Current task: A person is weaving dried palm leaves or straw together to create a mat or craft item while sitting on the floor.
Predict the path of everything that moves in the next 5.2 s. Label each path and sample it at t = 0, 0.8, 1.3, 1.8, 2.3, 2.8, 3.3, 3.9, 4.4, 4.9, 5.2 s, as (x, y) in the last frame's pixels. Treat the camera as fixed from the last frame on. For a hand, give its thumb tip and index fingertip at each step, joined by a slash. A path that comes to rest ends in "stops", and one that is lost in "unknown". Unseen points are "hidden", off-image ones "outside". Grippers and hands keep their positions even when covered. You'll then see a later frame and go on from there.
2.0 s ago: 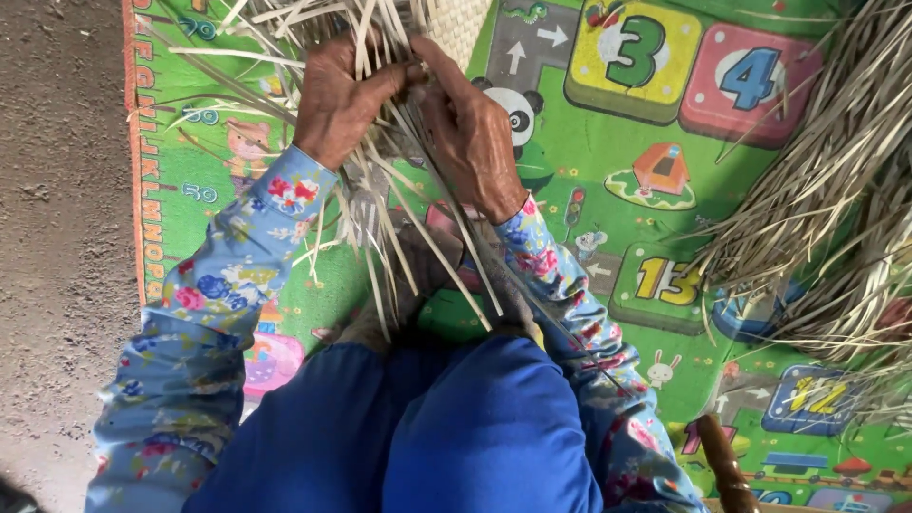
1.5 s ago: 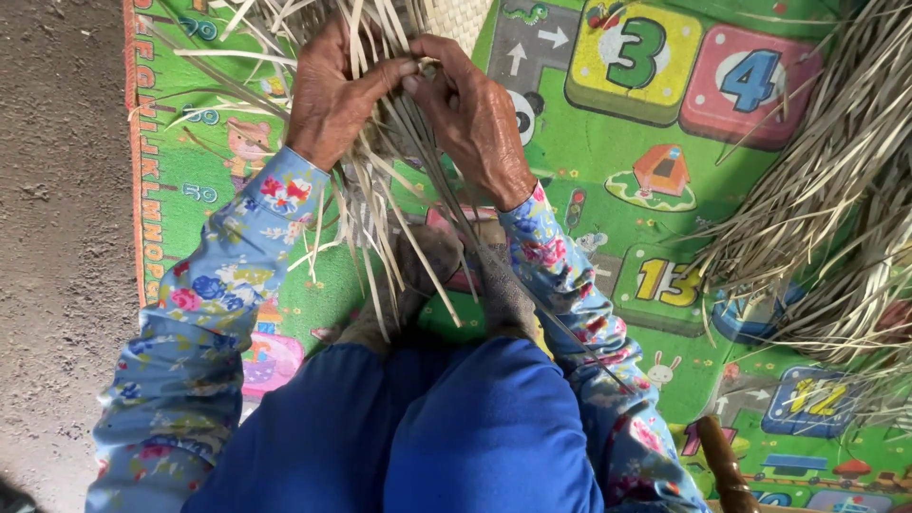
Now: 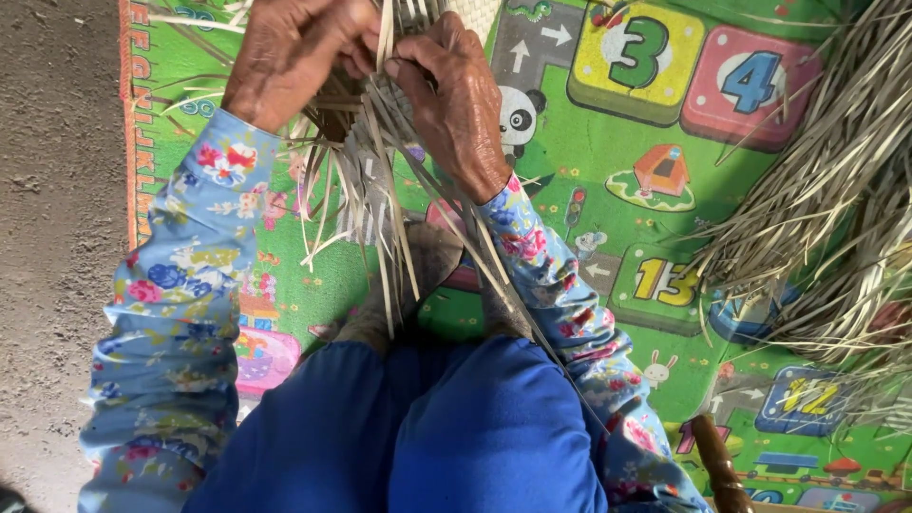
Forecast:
partly woven palm-leaf piece: (382, 50) (384, 53) (382, 54) (381, 55) (381, 55) (380, 56) (379, 56) (380, 59) (378, 60) stops
left hand: (377, 15)/(381, 38) (377, 36)/(377, 48) (363, 19)/(363, 45) (375, 55)/(366, 62) (372, 63)/(380, 56) (378, 56)/(373, 71) (369, 56)/(328, 79) (367, 63)/(367, 69) (189, 16)/(205, 50) (76, 127)/(57, 108) (258, 99)/(252, 46)
right hand: (391, 66)/(392, 65) (391, 62)/(391, 67) (393, 62)/(389, 58) (392, 64)/(389, 56) (396, 66)/(391, 55) (390, 70)/(393, 59) (397, 73)/(393, 67) (396, 70)/(392, 60) (410, 70)/(402, 67) (392, 77)/(385, 82) (382, 70)/(385, 69)

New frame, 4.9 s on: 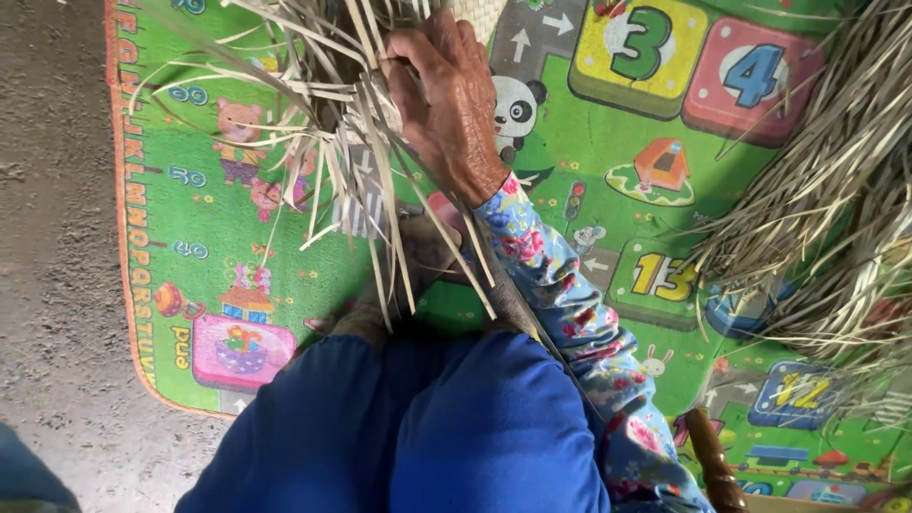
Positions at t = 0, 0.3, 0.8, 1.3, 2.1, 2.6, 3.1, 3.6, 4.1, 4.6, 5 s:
partly woven palm-leaf piece: (368, 50) (367, 48) (402, 45) (399, 53) outside outside (351, 17) (361, 16) (376, 16) (406, 20) (398, 11)
left hand: (57, 109)/(37, 88) (248, 82)/(241, 27) (396, 55)/(384, 74) (390, 47)/(379, 55) (392, 23)/(371, 26) (420, 8)/(428, 12) (384, 41)/(385, 71) (304, 61)/(304, 28) (377, 65)/(371, 90) (403, 51)/(411, 80) (425, 35)/(407, 66)
right hand: (388, 62)/(380, 67) (377, 54)/(381, 53) (420, 79)/(433, 69) (418, 88)/(426, 69) (405, 46)/outside (391, 57)/(397, 54) (367, 37)/(359, 32) (388, 19)/(399, 12) (394, 22)/(422, 23) (472, 93)/(497, 2) (410, 51)/(408, 21)

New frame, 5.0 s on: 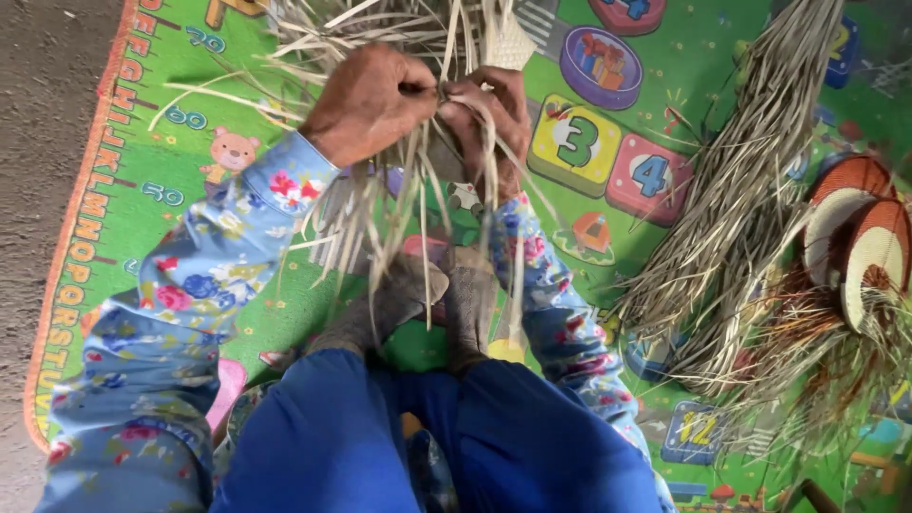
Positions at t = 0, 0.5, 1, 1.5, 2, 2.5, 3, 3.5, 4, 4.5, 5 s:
partly woven palm-leaf piece: (435, 78) (444, 102) (457, 122) (453, 134) stops
left hand: (445, 100)/(428, 119) (414, 113)/(415, 122) (441, 120)/(435, 135) (442, 142)/(451, 135) (435, 140)/(431, 135) (442, 166)/(440, 178) (451, 152)/(436, 172) (443, 155)/(424, 168) (439, 150)/(430, 157) (433, 141)/(423, 142) (442, 132)/(420, 147)
right hand: (444, 106)/(449, 85) (464, 126)/(454, 134) (467, 158)/(475, 129) (462, 149)/(462, 142) (470, 150)/(463, 149) (461, 179)/(463, 166) (457, 153)/(461, 149) (471, 168)/(469, 162) (466, 151)/(472, 143) (461, 191)/(466, 153) (463, 180)/(462, 158)

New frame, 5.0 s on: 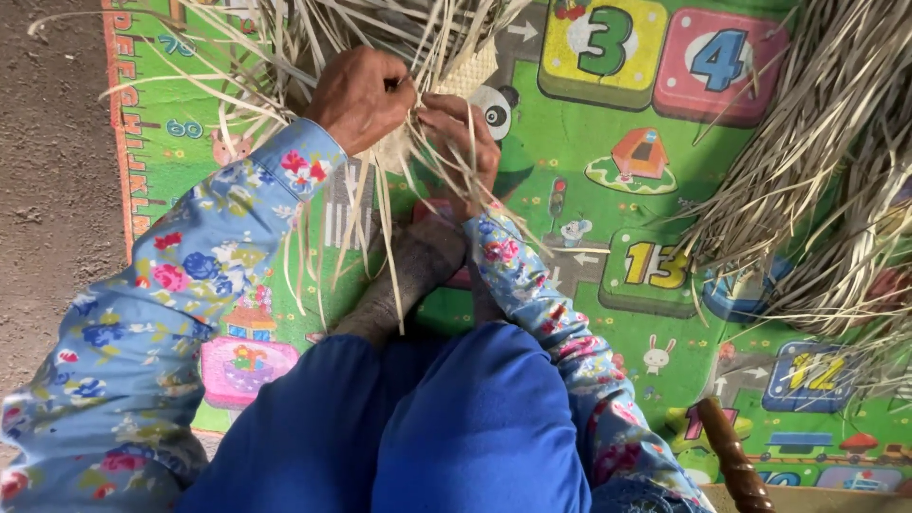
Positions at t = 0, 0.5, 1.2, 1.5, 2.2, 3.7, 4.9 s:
partly woven palm-leaf piece: (413, 86) (414, 83) (412, 83) (414, 83) (406, 79) (401, 84) (398, 73)
left hand: (414, 82)/(389, 108) (422, 94)/(402, 105) (416, 94)/(408, 105) (419, 90)/(420, 82) (417, 91)/(381, 99) (430, 103)/(395, 102) (425, 75)/(391, 85)
right hand: (437, 137)/(426, 112) (433, 98)/(446, 77) (446, 87)/(445, 82) (447, 86)/(440, 77) (437, 99)/(438, 83) (449, 111)/(442, 86) (428, 82)/(430, 111)

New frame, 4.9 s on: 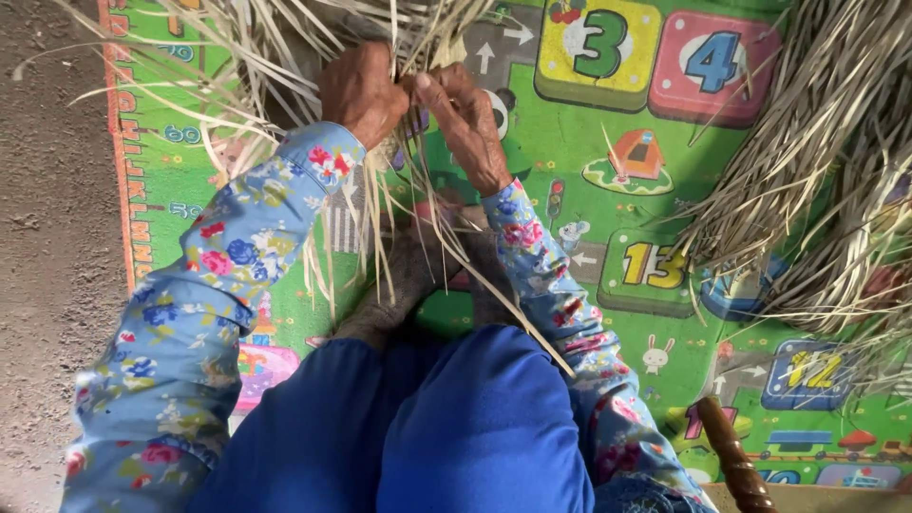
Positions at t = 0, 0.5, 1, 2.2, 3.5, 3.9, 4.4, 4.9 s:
partly woven palm-leaf piece: (392, 74) (387, 73) (371, 83) (377, 73) (373, 76) (382, 78) stops
left hand: (419, 76)/(386, 86) (426, 62)/(376, 85) (367, 65)/(355, 84) (364, 77)/(360, 96) (367, 94)/(368, 116) (376, 77)/(365, 111) (374, 82)/(354, 104) (375, 96)/(368, 118)
right hand: (423, 82)/(424, 111) (430, 78)/(421, 69) (414, 90)/(406, 77) (381, 95)/(384, 68) (386, 99)/(381, 85) (397, 90)/(397, 87) (403, 89)/(414, 76) (397, 99)/(403, 90)

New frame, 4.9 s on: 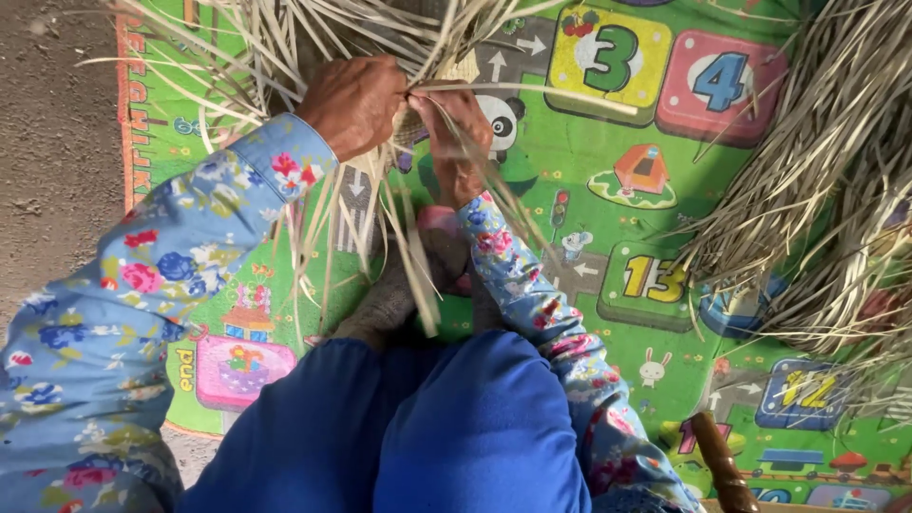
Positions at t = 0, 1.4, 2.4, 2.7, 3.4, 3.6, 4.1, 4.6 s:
partly woven palm-leaf piece: (399, 78) (396, 78) (386, 83) (387, 83) (386, 81) (388, 81) (383, 80) (373, 96)
left hand: (391, 99)/(382, 120) (402, 96)/(397, 86) (387, 95)/(373, 101) (403, 92)/(366, 102) (417, 83)/(419, 69) (415, 94)/(389, 101) (418, 78)/(373, 93) (396, 101)/(338, 78)
right hand: (413, 104)/(420, 95) (426, 87)/(432, 86) (449, 129)/(419, 117) (415, 120)/(409, 106) (419, 103)/(414, 86) (424, 95)/(423, 104) (446, 77)/(432, 65) (432, 121)/(407, 86)

